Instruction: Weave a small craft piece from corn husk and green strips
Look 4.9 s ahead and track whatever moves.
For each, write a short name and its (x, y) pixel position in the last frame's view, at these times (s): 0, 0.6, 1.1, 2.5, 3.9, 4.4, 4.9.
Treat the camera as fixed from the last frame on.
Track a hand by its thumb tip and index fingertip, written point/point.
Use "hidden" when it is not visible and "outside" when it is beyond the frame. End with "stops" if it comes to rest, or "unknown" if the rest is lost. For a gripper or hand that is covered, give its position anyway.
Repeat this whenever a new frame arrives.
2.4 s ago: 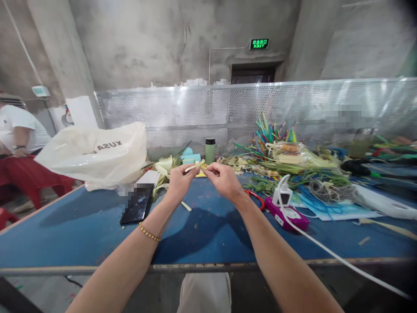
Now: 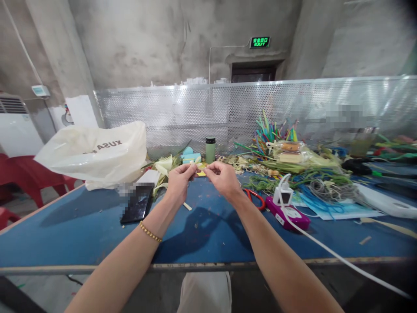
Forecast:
small woven corn husk piece: (198, 163) (200, 165) (200, 169) (202, 168) (202, 171) stops
left hand: (199, 165)/(198, 168) (202, 168)/(202, 172) (205, 172)/(206, 174) (203, 170)/(202, 172) (207, 173)/(206, 178) (209, 175)/(207, 182) (211, 177)/(207, 183)

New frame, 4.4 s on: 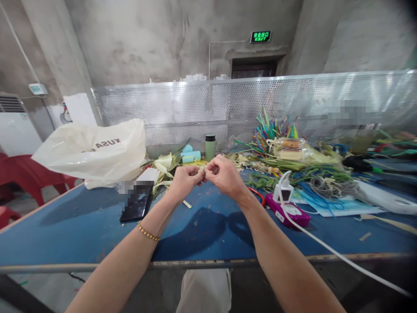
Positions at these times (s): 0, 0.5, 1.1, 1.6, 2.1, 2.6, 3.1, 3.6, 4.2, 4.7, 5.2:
small woven corn husk piece: (203, 172) (202, 171) (201, 176) (206, 180) (205, 174) (205, 174) (204, 170) (204, 172) (204, 170) (205, 171) (201, 168)
left hand: (209, 173)/(206, 180) (210, 175)/(206, 181) (201, 185)/(201, 188) (213, 181)/(209, 186) (207, 171)/(204, 180) (208, 171)/(204, 182) (205, 169)/(201, 180) (204, 171)/(200, 182) (207, 169)/(200, 180) (208, 172)/(205, 177) (203, 168)/(202, 169)
right hand: (207, 170)/(209, 173) (204, 170)/(206, 168) (202, 178)/(200, 180) (202, 173)/(203, 174) (211, 160)/(211, 168) (205, 169)/(208, 174) (206, 162)/(211, 170) (205, 167)/(208, 175) (209, 163)/(209, 167) (207, 163)/(209, 169) (204, 168)/(207, 174)

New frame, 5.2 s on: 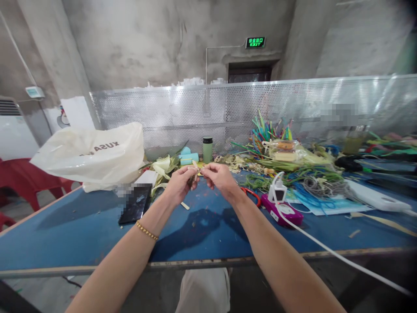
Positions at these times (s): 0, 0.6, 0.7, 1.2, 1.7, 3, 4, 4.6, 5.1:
left hand: (200, 169)/(199, 171) (198, 169)/(197, 171) (197, 168)/(197, 170) (203, 171)/(200, 183) (195, 167)/(192, 167) (202, 168)/(199, 177) (204, 173)/(199, 173) stops
right hand: (201, 169)/(204, 175) (205, 169)/(206, 174) (205, 165)/(205, 171) (202, 166)/(202, 171) (202, 165)/(206, 174) (206, 162)/(207, 167) (200, 166)/(203, 172) (196, 171)/(199, 174) (198, 169)/(199, 172)

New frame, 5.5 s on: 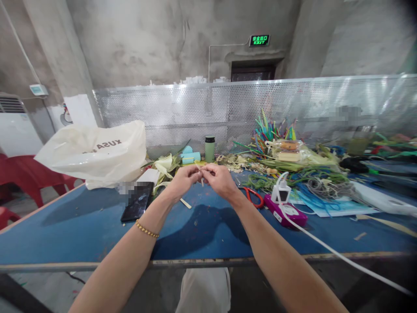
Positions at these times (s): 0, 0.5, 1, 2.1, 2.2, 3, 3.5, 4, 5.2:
right hand: (201, 171)/(200, 176) (203, 169)/(204, 173) (201, 167)/(205, 172) (202, 165)/(209, 172) (202, 165)/(209, 172) (206, 163)/(212, 170) (203, 165)/(206, 172) (203, 166)/(208, 173) (200, 173)/(202, 176)

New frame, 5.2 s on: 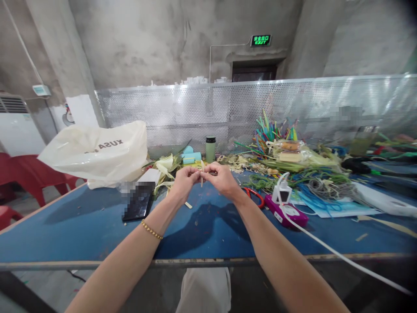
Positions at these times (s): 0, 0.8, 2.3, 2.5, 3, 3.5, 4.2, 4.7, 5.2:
small woven corn husk piece: (201, 175) (204, 169) (204, 175) (202, 174) (203, 173) (201, 166) (198, 165) (199, 166) (202, 170)
right hand: (200, 173)/(202, 176) (202, 169)/(204, 171) (204, 168)/(206, 171) (205, 168)/(207, 172) (206, 167)/(208, 171) (198, 168)/(204, 179) (200, 172)/(205, 181) (198, 173)/(202, 181) (206, 165)/(207, 173)

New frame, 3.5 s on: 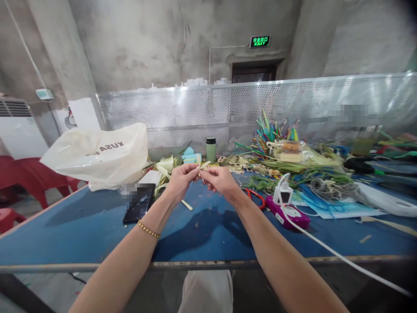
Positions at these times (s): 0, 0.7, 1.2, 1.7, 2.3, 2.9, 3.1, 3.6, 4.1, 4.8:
small woven corn husk piece: (201, 167) (198, 167) (199, 167) (202, 171) (204, 174) (203, 172) (206, 171) (206, 175) (208, 177) (206, 172)
left hand: (203, 170)/(203, 169) (202, 169)/(199, 172) (200, 167)/(198, 172) (207, 173)/(204, 172) (207, 172)/(205, 178) (211, 180)/(204, 168) (211, 176)/(208, 174) (211, 177)/(208, 180) (212, 178)/(208, 181) (208, 174)/(208, 172)
right hand: (198, 170)/(204, 180) (200, 173)/(205, 183) (199, 174)/(202, 182) (206, 166)/(207, 174) (207, 167)/(209, 175) (206, 167)/(209, 172) (206, 167)/(208, 171) (207, 167)/(208, 173) (207, 167)/(209, 172) (208, 162)/(209, 167)

